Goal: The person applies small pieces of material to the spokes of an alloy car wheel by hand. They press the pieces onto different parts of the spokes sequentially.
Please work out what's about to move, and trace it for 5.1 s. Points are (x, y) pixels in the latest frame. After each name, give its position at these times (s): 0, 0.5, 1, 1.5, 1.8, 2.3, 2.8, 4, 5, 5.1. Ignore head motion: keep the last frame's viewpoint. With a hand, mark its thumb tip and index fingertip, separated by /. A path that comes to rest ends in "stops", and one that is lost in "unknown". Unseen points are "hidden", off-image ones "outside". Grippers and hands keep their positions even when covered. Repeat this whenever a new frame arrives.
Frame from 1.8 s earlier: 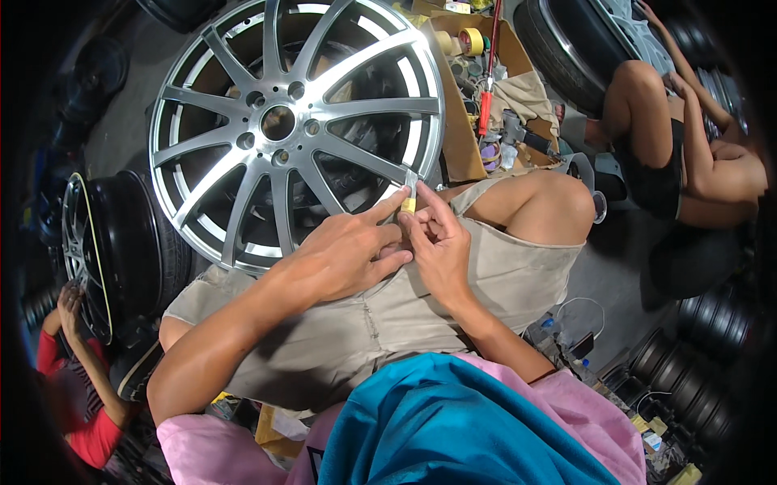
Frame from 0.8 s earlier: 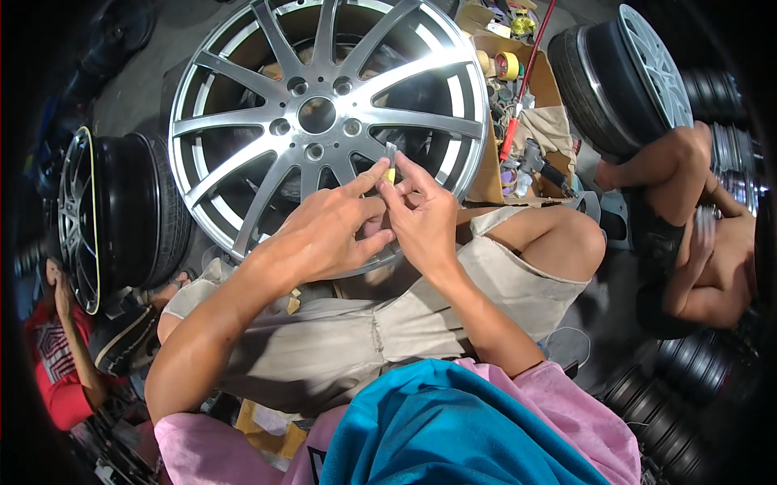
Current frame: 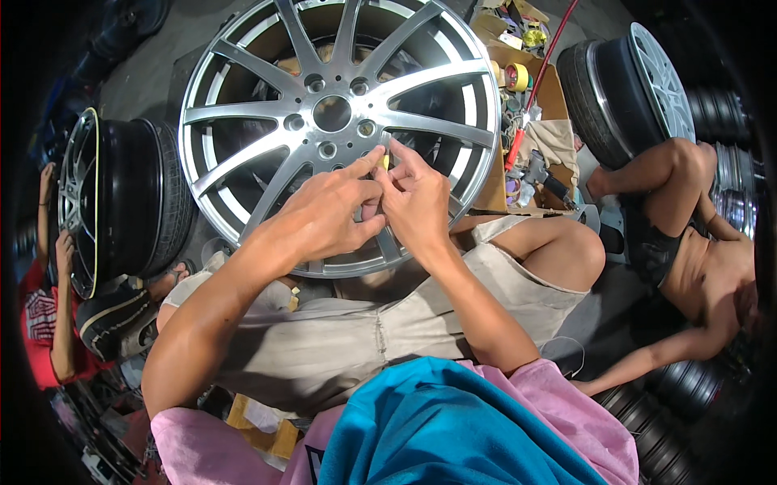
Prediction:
small blade with yellow taped handle: (385, 158) (415, 148) (408, 147) (413, 209) (420, 207) (389, 180) (381, 174) (405, 185) hidden hidden
left hand: (378, 224)/(357, 217) (393, 227)/(370, 218) (394, 214)/(371, 207) (400, 191)/(385, 196) (349, 153)/(348, 156) (360, 224)/(360, 226) (364, 221)/(359, 224) (374, 208)/(365, 203) (317, 183)/(298, 187) (315, 186)/(296, 189)
right hand: (379, 169)/(392, 143) (417, 165)/(416, 137) (414, 153)/(403, 131) (420, 220)/(410, 200) (417, 223)/(416, 206) (390, 198)/(394, 163) (383, 190)/(383, 159) (409, 198)/(402, 166) (394, 148)/(389, 137) (390, 147)/(385, 135)

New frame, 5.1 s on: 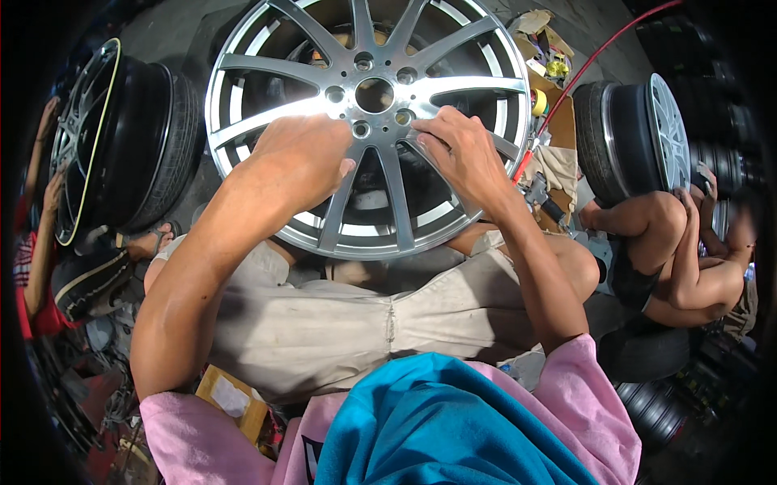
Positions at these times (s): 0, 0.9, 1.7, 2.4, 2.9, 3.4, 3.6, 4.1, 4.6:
small blade with yellow taped handle: hidden hidden (445, 170) (458, 191) (471, 207) stops
left hand: (347, 161)/(326, 160) (350, 165)/(327, 163) (351, 170)/(327, 167) (352, 174)/(332, 169) (353, 174)/(333, 170) (352, 172)/(330, 169) (352, 171)/(329, 167) (336, 141)/(312, 137) (338, 145)/(313, 140)
right hand: (424, 140)/(420, 128) (422, 137)/(417, 129) (451, 169)/(444, 160) (463, 187)/(459, 178) (477, 208)/(475, 202) (477, 210)/(476, 206) (480, 214)/(478, 209) (475, 199)/(477, 192) (475, 204)/(476, 198)

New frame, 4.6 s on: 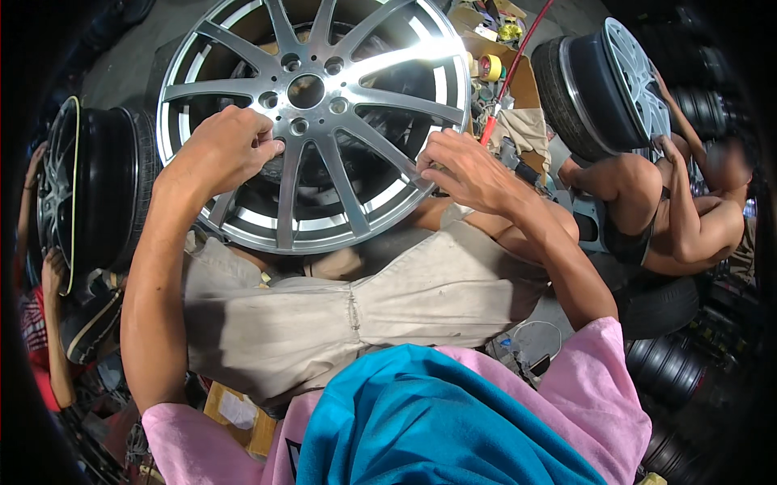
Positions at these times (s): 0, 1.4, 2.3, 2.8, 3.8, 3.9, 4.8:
small blade with yellow taped handle: (425, 177) hidden (493, 174) (443, 214) (424, 216) (423, 216) (415, 212)
left hand: (276, 145)/(254, 147) (233, 95)/(215, 139) (309, 134)/(267, 151) (367, 232)/(363, 216) (383, 243)/(378, 221) (399, 248)/(394, 230) (399, 251)/(385, 244)
right hand: (427, 176)/(428, 170) (439, 137)/(445, 144) (494, 161)/(483, 163) (438, 217)/(441, 206) (420, 228)/(431, 206) (418, 229)/(431, 207) (411, 226)/(423, 200)

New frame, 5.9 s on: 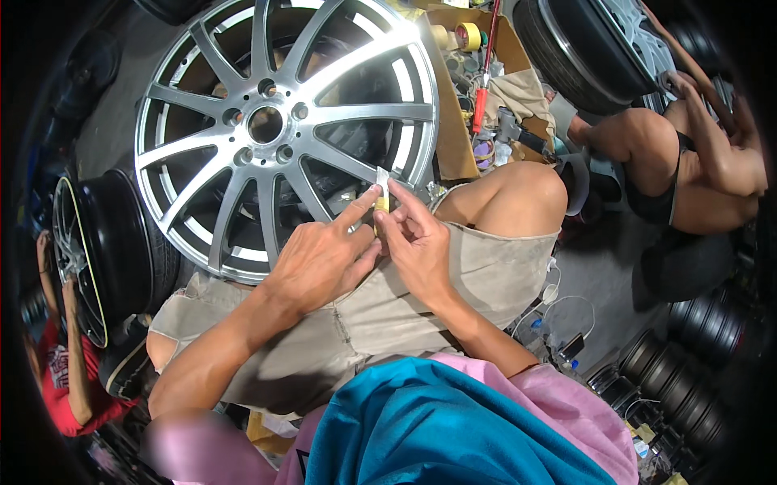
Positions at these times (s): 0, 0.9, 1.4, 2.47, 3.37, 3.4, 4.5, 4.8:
small blade with yellow taped handle: (382, 199) (356, 180) (334, 164) (330, 159) (336, 183) (336, 181) (327, 172) (325, 173)
left hand: (371, 253)/(359, 242) (348, 235)/(344, 219) (326, 216)/(325, 205) (318, 201)/(313, 189) (286, 219)/(298, 216) (291, 223)/(301, 221) (317, 225)/(313, 226) (317, 225)/(312, 227)
right hand: (379, 216)/(387, 183) (352, 197)/(361, 164) (330, 179)/(337, 147) (328, 173)/(333, 141) (339, 203)/(338, 168) (339, 201)/(338, 166) (333, 190)/(327, 158) (332, 185)/(324, 158)

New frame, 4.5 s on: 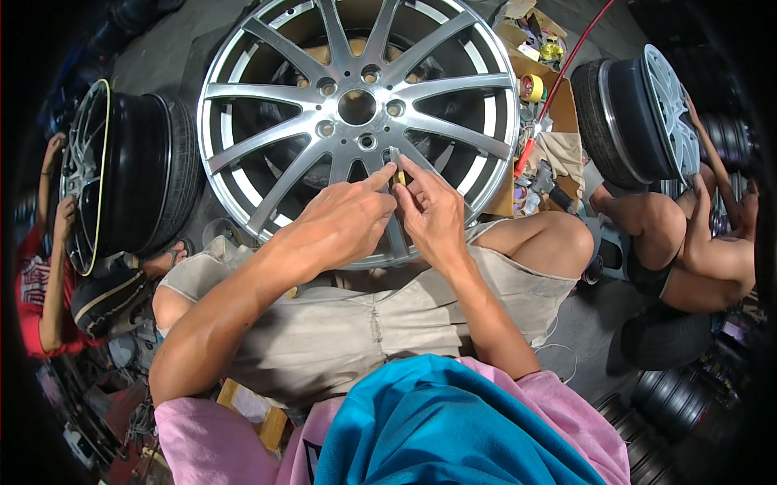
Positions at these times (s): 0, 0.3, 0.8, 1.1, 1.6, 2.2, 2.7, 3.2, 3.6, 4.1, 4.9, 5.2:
small blade with yellow taped handle: (398, 173) (397, 174) (413, 183) (418, 198) (429, 148) (417, 142) (420, 144) (434, 164) (453, 184) (468, 193) (478, 214) (499, 200)
left hand: (380, 220)/(373, 219) (380, 219)/(372, 219) (386, 191)/(378, 187) (401, 173)/(392, 183) (347, 183)/(318, 189) (346, 210)/(323, 209) (346, 209)/(323, 209) (343, 209)/(321, 208) (340, 212)/(318, 210) (345, 207)/(322, 203) stops
right hand: (399, 191)/(402, 160) (400, 187)/(400, 159) (416, 196)/(412, 167) (424, 206)/(414, 173) (423, 149)/(420, 138) (412, 142)/(406, 134) (414, 144)/(407, 136) (431, 163)/(426, 155) (450, 183)/(444, 176) (461, 197)/(455, 191) (478, 216)/(481, 212) (476, 213)/(477, 208)

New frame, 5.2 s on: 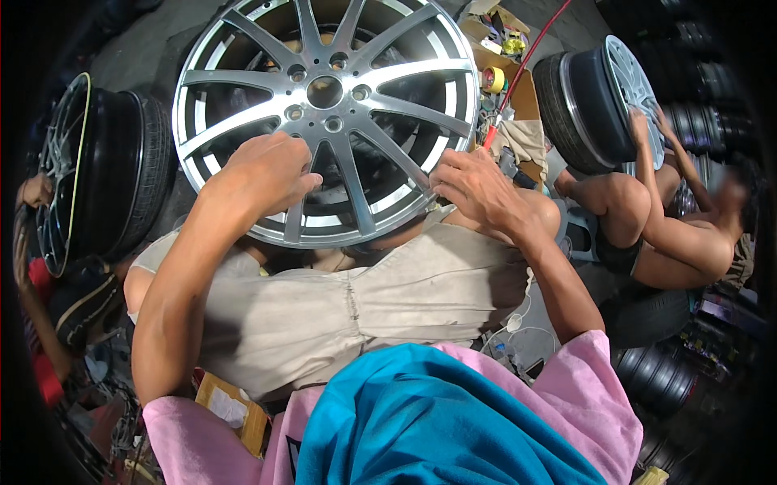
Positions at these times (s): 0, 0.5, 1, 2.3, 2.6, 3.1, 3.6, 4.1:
small blade with yellow taped handle: (462, 176) (494, 154) (467, 182) (503, 121) (431, 172) (414, 210) (438, 200) (434, 198)
left hand: (312, 179)/(289, 181) (272, 70)/(250, 84) (269, 52)/(246, 64) (270, 104)/(224, 150) (360, 134)/(335, 137) (401, 177)/(377, 180) (430, 238)/(405, 232) (427, 237)/(400, 232)
right hand: (440, 190)/(441, 186) (454, 165)/(475, 174) (441, 174)/(445, 190) (503, 121)/(489, 132) (441, 178)/(433, 161) (413, 227)/(413, 219) (431, 215)/(449, 190) (429, 211)/(443, 187)

